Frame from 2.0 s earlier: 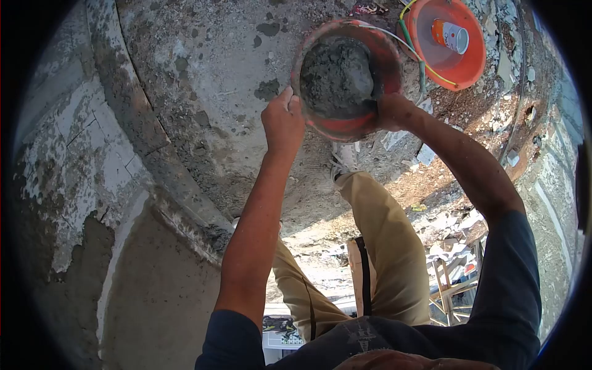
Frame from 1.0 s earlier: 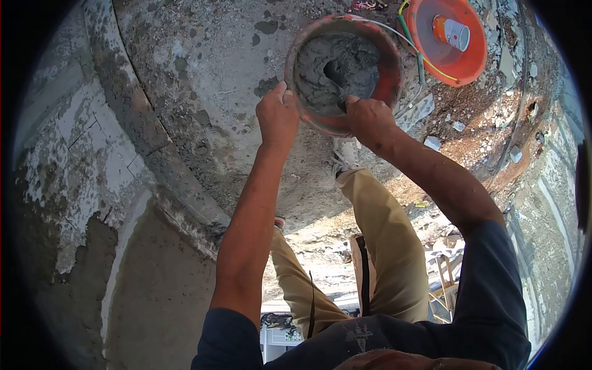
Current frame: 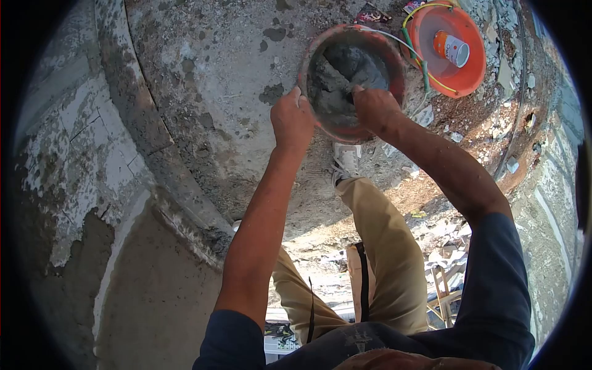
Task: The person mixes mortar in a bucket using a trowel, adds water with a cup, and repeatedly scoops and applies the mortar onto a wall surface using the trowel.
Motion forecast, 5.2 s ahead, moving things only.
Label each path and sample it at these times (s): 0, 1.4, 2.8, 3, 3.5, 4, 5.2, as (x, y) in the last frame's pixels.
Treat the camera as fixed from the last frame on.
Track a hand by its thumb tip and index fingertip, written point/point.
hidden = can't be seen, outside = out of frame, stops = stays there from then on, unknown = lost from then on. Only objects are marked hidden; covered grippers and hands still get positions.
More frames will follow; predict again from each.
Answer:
steel trowel with black handle: (339, 83) (341, 111) (286, 162) (290, 113) (357, 118) (324, 122) (62, 314)
worn red mortar bucket with white wire handle: (352, 83) (348, 88) (343, 94) stops
left hand: (304, 100)/(296, 94) (297, 106)/(291, 98) (265, 212)/(263, 212) (282, 291)/(274, 293) (292, 307)/(287, 311) (297, 312)/(283, 308) (244, 331)/(233, 318)
right hand: (364, 104)/(362, 99) (364, 129)/(359, 123) (309, 198)/(311, 185) (284, 150)/(293, 138) (367, 156)/(375, 140) (328, 148)/(334, 137) (84, 331)/(80, 324)

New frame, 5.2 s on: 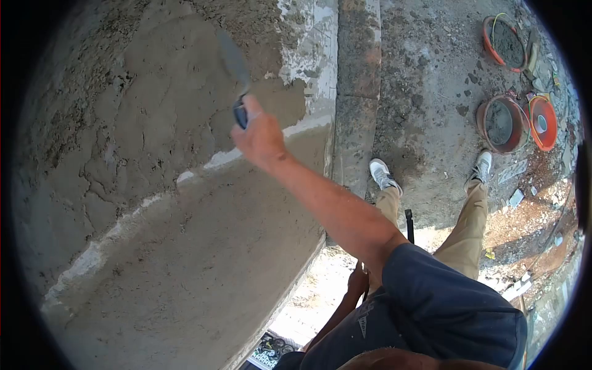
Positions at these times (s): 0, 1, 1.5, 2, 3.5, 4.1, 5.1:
steel trowel with black handle: (240, 76) (502, 124) (493, 133) (501, 120) (291, 117) (285, 84) (271, 78)
left hand: (377, 270)/(359, 259) (411, 233)/(389, 229) (415, 226)/(395, 219) (410, 219)/(394, 209) (385, 220)/(372, 213) (383, 213)/(370, 208) (381, 213)/(367, 208)
right hand: (238, 127)/(244, 116) (505, 136)/(503, 135) (495, 151)/(494, 149) (495, 133)/(494, 126) (294, 145)/(297, 142) (281, 111)/(285, 105) (269, 108)/(273, 100)

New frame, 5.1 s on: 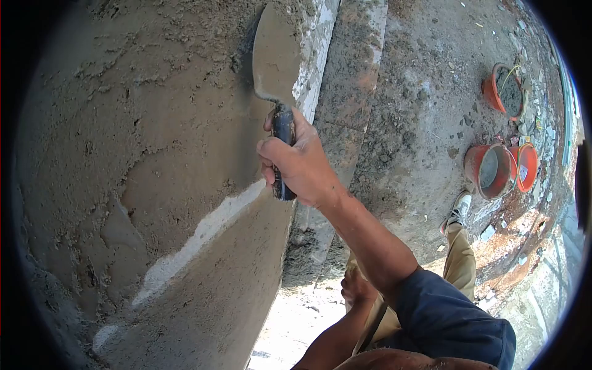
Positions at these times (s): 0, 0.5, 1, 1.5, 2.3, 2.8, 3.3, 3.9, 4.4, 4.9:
steel trowel with black handle: (277, 83) (272, 172) (491, 177) (485, 172) (500, 177) (263, 121) (502, 179) (482, 172) (484, 176) (496, 173)
left hand: (376, 276)/(356, 269) (384, 278)/(362, 276) (398, 275)/(381, 267) (410, 272)/(395, 265) (403, 272)/(386, 264) (396, 277)/(380, 269) (404, 273)/(387, 267) (409, 271)/(395, 263) (408, 271)/(394, 263) (404, 272)/(387, 265)
right hand: (263, 146)/(270, 128) (277, 218)/(281, 207) (487, 202)/(492, 195) (487, 183)/(485, 179) (495, 192)/(495, 184) (282, 209)/(294, 184) (500, 196)/(503, 191) (483, 181)/(482, 179) (484, 192)/(484, 187) (490, 191)/(488, 183)

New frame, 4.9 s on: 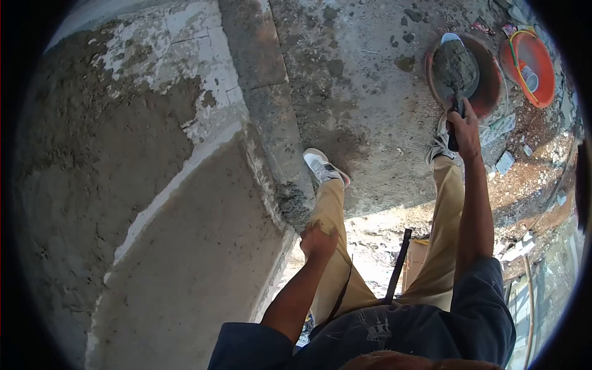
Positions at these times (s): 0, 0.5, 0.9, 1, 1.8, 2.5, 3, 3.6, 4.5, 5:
steel trowel with black handle: (456, 81) (244, 129) (218, 140) (236, 142) (216, 172) (187, 158) (209, 176) (207, 161) (175, 141) (211, 136)
left hand: (334, 230)/(317, 222) (316, 235)/(304, 227) (319, 235)/(308, 230) (306, 235)/(296, 226) (305, 237)/(297, 228) (313, 239)/(303, 230) (297, 237)/(283, 227) (295, 238)/(282, 225) (296, 235)/(286, 223) (299, 233)/(291, 224)
right hand: (449, 114)/(448, 99) (236, 149)/(245, 141) (222, 166)/(228, 158) (236, 152)/(243, 151) (225, 192)/(226, 186) (194, 184)/(197, 178) (218, 198)/(220, 191) (213, 182)/(218, 177) (179, 163)/(182, 157) (218, 156)/(224, 148)

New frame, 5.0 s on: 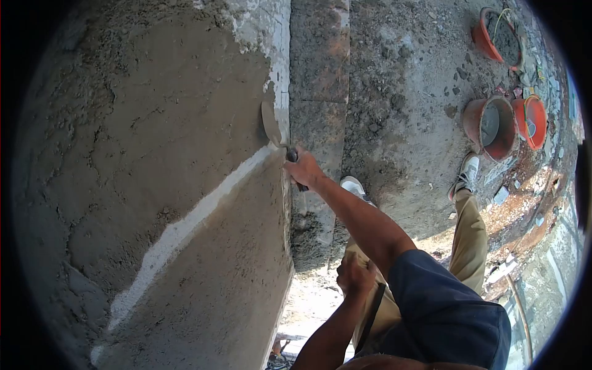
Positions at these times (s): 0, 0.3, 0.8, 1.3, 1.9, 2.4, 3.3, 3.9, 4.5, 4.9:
steel trowel with black handle: (276, 135) (419, 165) (498, 116) (504, 122) (523, 183) (508, 216) hidden hidden hidden hidden
worn red mortar bucket with white wire handle: (489, 128) (489, 128) (489, 128) (489, 128) (488, 129) (474, 129) hidden hidden hidden hidden
left hand: (372, 261)/(353, 254) (382, 260)/(364, 253) (406, 256)/(387, 251) (423, 204)/(402, 203) (512, 132)/(511, 125) (479, 141)/(469, 116) unknown
right hand: (284, 163)/(287, 154) (423, 197)/(425, 185) (504, 118)/(503, 119) (503, 132)/(497, 134) (523, 205)/(522, 198) (506, 230)/(505, 227) unknown

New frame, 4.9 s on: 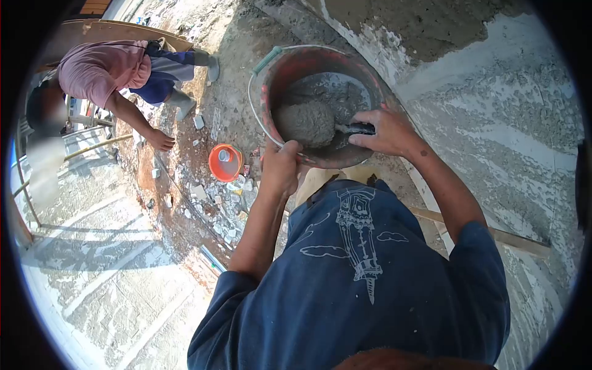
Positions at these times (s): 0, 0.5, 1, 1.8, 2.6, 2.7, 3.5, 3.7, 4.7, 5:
steel trowel with black handle: (324, 126) (286, 232) (398, 43) (326, 179) (413, 67) (398, 92) (323, 180) (320, 189) (373, 149) (364, 153)
worn red mortar bucket with white wire handle: (323, 108) (273, 229) (308, 222) (318, 156) (317, 190) (325, 176) (319, 164) (307, 185) (370, 148) (357, 148)
left hand: (297, 144)/(297, 132) (276, 259)/(280, 257) (311, 255)/(314, 252) (312, 201)/(302, 186) (313, 223)/(316, 224) (317, 214)/(320, 213) (306, 198)/(287, 186) (303, 220)/(288, 216) (351, 189)/(344, 179) (339, 192)/(331, 180)
right hand: (356, 140)/(354, 125) (310, 235)/(300, 221) (412, 56)/(408, 57) (352, 183)/(343, 169) (441, 86)/(436, 79) (432, 111)/(427, 96) (348, 183)/(340, 169) (349, 193)/(342, 181) (403, 155)/(396, 143) (388, 160)/(382, 145)

